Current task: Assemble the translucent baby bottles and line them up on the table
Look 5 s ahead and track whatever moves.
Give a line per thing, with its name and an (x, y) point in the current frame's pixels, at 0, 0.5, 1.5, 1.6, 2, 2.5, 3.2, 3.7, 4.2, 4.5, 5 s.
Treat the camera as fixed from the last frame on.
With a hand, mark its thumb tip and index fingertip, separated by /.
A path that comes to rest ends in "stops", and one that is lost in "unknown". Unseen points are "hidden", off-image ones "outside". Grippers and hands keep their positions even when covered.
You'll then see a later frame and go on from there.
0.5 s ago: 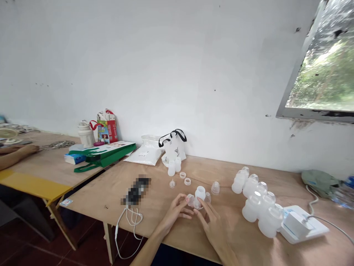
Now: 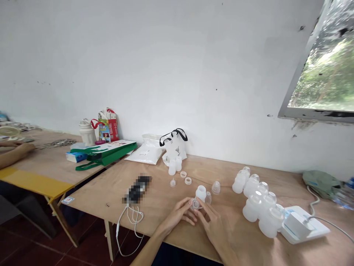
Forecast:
translucent screw ring: (195, 203) (195, 203) (197, 209) (197, 210) (198, 211) (199, 212) (196, 210) (198, 214) (197, 213) (194, 209) (196, 209)
clear silicone nipple: (196, 205) (195, 205) (197, 212) (197, 211) (198, 211) (199, 212) (196, 210) (198, 214) (197, 214) (194, 210) (195, 212)
left hand: (193, 201)/(198, 204) (193, 202)/(198, 205) (198, 207)/(203, 211) (198, 206)/(202, 211) (198, 210)/(202, 208) (200, 215)/(204, 210) (198, 210)/(200, 210) (198, 216)/(201, 215) (196, 218)/(202, 216) (197, 208)/(199, 210) (196, 207)/(198, 208)
right hand: (197, 210)/(194, 200) (196, 209)/(191, 210) (197, 207)/(194, 207) (197, 207)/(194, 206) (195, 211)/(194, 206) (195, 211)/(195, 207) (195, 210)/(192, 204) (196, 213)/(193, 210) (196, 213)/(196, 215) (195, 208)/(191, 204) (196, 208)/(192, 202)

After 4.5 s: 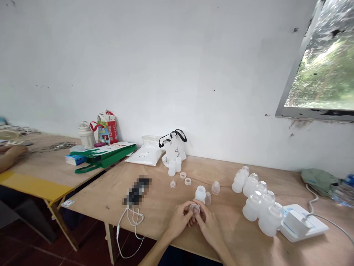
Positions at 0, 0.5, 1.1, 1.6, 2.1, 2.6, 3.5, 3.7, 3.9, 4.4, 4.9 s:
translucent baby bottle body: (200, 195) (200, 195) (200, 195) (200, 195) (199, 198) (188, 201) (193, 211) (192, 213) (191, 213) (191, 215) (193, 217)
translucent screw ring: (194, 209) (195, 210) (195, 207) (206, 203) (206, 203) (203, 203) (202, 206) (201, 210) (201, 211) (200, 212) (201, 215)
clear silicone nipple: (194, 210) (195, 212) (195, 209) (207, 203) (208, 203) (205, 204) (204, 206) (203, 210) (203, 210) hidden hidden
left hand: (196, 208)/(199, 210) (196, 207)/(198, 208) (194, 206)/(191, 207) (190, 203)/(188, 196) (196, 212)/(192, 193) (193, 206)/(189, 194) (195, 219)/(200, 200) (198, 219)/(199, 206) (198, 219)/(199, 209) (201, 221)/(197, 214) (201, 227)/(198, 215)
right hand: (195, 209)/(191, 204) (196, 208)/(192, 203) (195, 210)/(191, 201) (208, 204)/(206, 195) (205, 202)/(202, 198) (205, 204)/(205, 210) (197, 208)/(198, 204) (195, 212)/(195, 208) (197, 212)/(194, 207) (199, 216)/(193, 214) (198, 211)/(198, 216)

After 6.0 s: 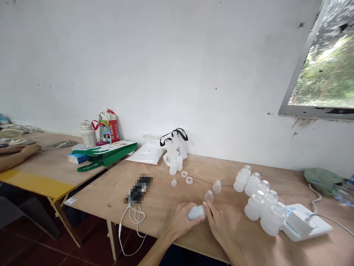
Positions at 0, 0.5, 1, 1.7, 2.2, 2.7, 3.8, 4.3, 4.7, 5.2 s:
translucent baby bottle body: (195, 213) (194, 212) (194, 211) (194, 213) (194, 213) (193, 210) (223, 200) (231, 196) (228, 210) (193, 204)
translucent screw ring: (204, 211) (203, 209) (203, 209) (203, 211) (203, 212) (201, 206) (231, 196) (238, 196) (230, 203) (199, 197)
left hand: (203, 219)/(198, 211) (201, 216)/(198, 211) (202, 217)/(199, 211) (202, 220)/(199, 210) (204, 220)/(199, 213) (201, 212)/(198, 209) (202, 225)/(203, 212) (202, 224)/(203, 220) (207, 230)/(205, 208) (195, 213)/(194, 196)
right hand: (205, 207)/(202, 206) (205, 207)/(201, 206) (205, 208)/(201, 206) (204, 208)/(204, 218) (205, 217)/(202, 210) (206, 210)/(198, 205) (231, 194)/(231, 197) (238, 195)/(236, 194) (228, 198)/(227, 200) (210, 203)/(208, 192)

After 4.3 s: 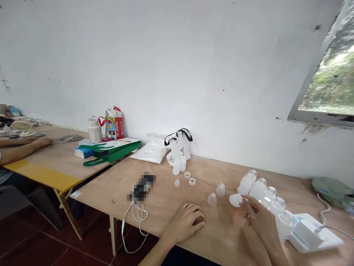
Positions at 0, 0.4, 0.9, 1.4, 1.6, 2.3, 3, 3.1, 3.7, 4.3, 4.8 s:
translucent baby bottle body: (236, 200) (232, 214) (196, 206) (197, 207) (197, 208) (198, 214) (198, 214) (201, 216) (239, 199) (246, 189) (254, 196)
translucent screw ring: (243, 200) (235, 207) (202, 198) (204, 199) (204, 201) (207, 213) (207, 209) (211, 210) (246, 197) (255, 186) hidden
clear silicone nipple: hidden hidden (207, 194) (209, 196) (208, 198) (213, 212) (211, 206) (216, 208) hidden hidden hidden
clear dome bottle cap: (212, 199) (212, 199) (211, 199) (211, 205) (220, 197) (214, 212) (210, 207) (216, 208) (249, 197) (259, 185) (259, 186)
left hand: (204, 226)/(206, 222) (210, 233)/(208, 210) (198, 215)/(197, 198) (198, 215)/(199, 199) (199, 216)/(199, 199) (206, 228)/(202, 209) (207, 227)/(202, 204) (208, 232)/(201, 200) (205, 231)/(206, 206) (205, 231)/(207, 208) (206, 231)/(208, 212)
right hand: (244, 199)/(240, 198) (233, 202)/(231, 203) (214, 206)/(211, 194) (211, 209)/(207, 202) (223, 198)/(222, 193) (212, 215)/(213, 212) (203, 212)/(205, 206) (210, 210)/(212, 205) (246, 197)/(243, 192) (256, 183)/(256, 181) (255, 186)/(255, 184)

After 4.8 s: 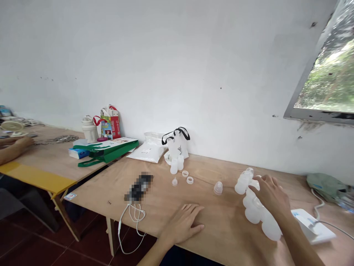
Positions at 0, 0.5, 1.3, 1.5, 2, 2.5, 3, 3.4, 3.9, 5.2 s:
translucent baby bottle body: (251, 194) (250, 201) stops
clear dome bottle cap: (256, 184) (255, 191) stops
clear silicone nipple: (175, 181) (175, 181) (175, 181) (175, 181) (175, 181) (175, 181) (175, 181) (175, 181) (173, 182) (176, 188)
left hand: (203, 230)/(205, 211) (192, 212)/(195, 204) (191, 211)/(194, 204) (191, 211)/(194, 204) (191, 212)/(194, 204) (191, 211)/(194, 204) (190, 210)/(191, 200) (184, 199)/(180, 184) (179, 193)/(176, 183) (175, 187)/(178, 185)
right hand: (252, 184)/(252, 182) (200, 215)/(196, 207) (197, 214)/(193, 205) stops

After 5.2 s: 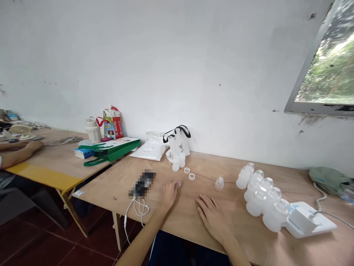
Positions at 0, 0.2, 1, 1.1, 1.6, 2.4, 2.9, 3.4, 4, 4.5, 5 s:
translucent screw ring: (192, 177) (192, 177) (190, 178) (191, 182) (195, 202) (196, 201) (194, 197) (191, 192) (190, 194) stops
translucent screw ring: (187, 171) (187, 171) (187, 171) (187, 171) (187, 171) (187, 171) (187, 171) (187, 171) (187, 170) (192, 183) (191, 180)
clear silicone nipple: (179, 184) (179, 183) (185, 195) (185, 195) (186, 196) (189, 198) (185, 193) (181, 191) (179, 194) stops
left hand: (178, 183)/(180, 182) (178, 182)/(181, 182) (186, 195)/(189, 196) (187, 197)/(188, 196) (187, 200)/(188, 196) (190, 201)/(192, 194) (186, 194)/(188, 193) (181, 193)/(183, 189) (182, 190)/(181, 190) (179, 169)/(177, 160) (182, 162)/(185, 158)
right hand: (200, 208)/(195, 200) (200, 208)/(195, 201) (195, 187)/(191, 178) (194, 190)/(191, 183) (198, 208)/(194, 202) (208, 211)/(195, 203) (201, 211)/(192, 209) (192, 211)/(190, 196) (185, 179)/(184, 172) (189, 190)/(188, 191) (189, 191)/(187, 184)

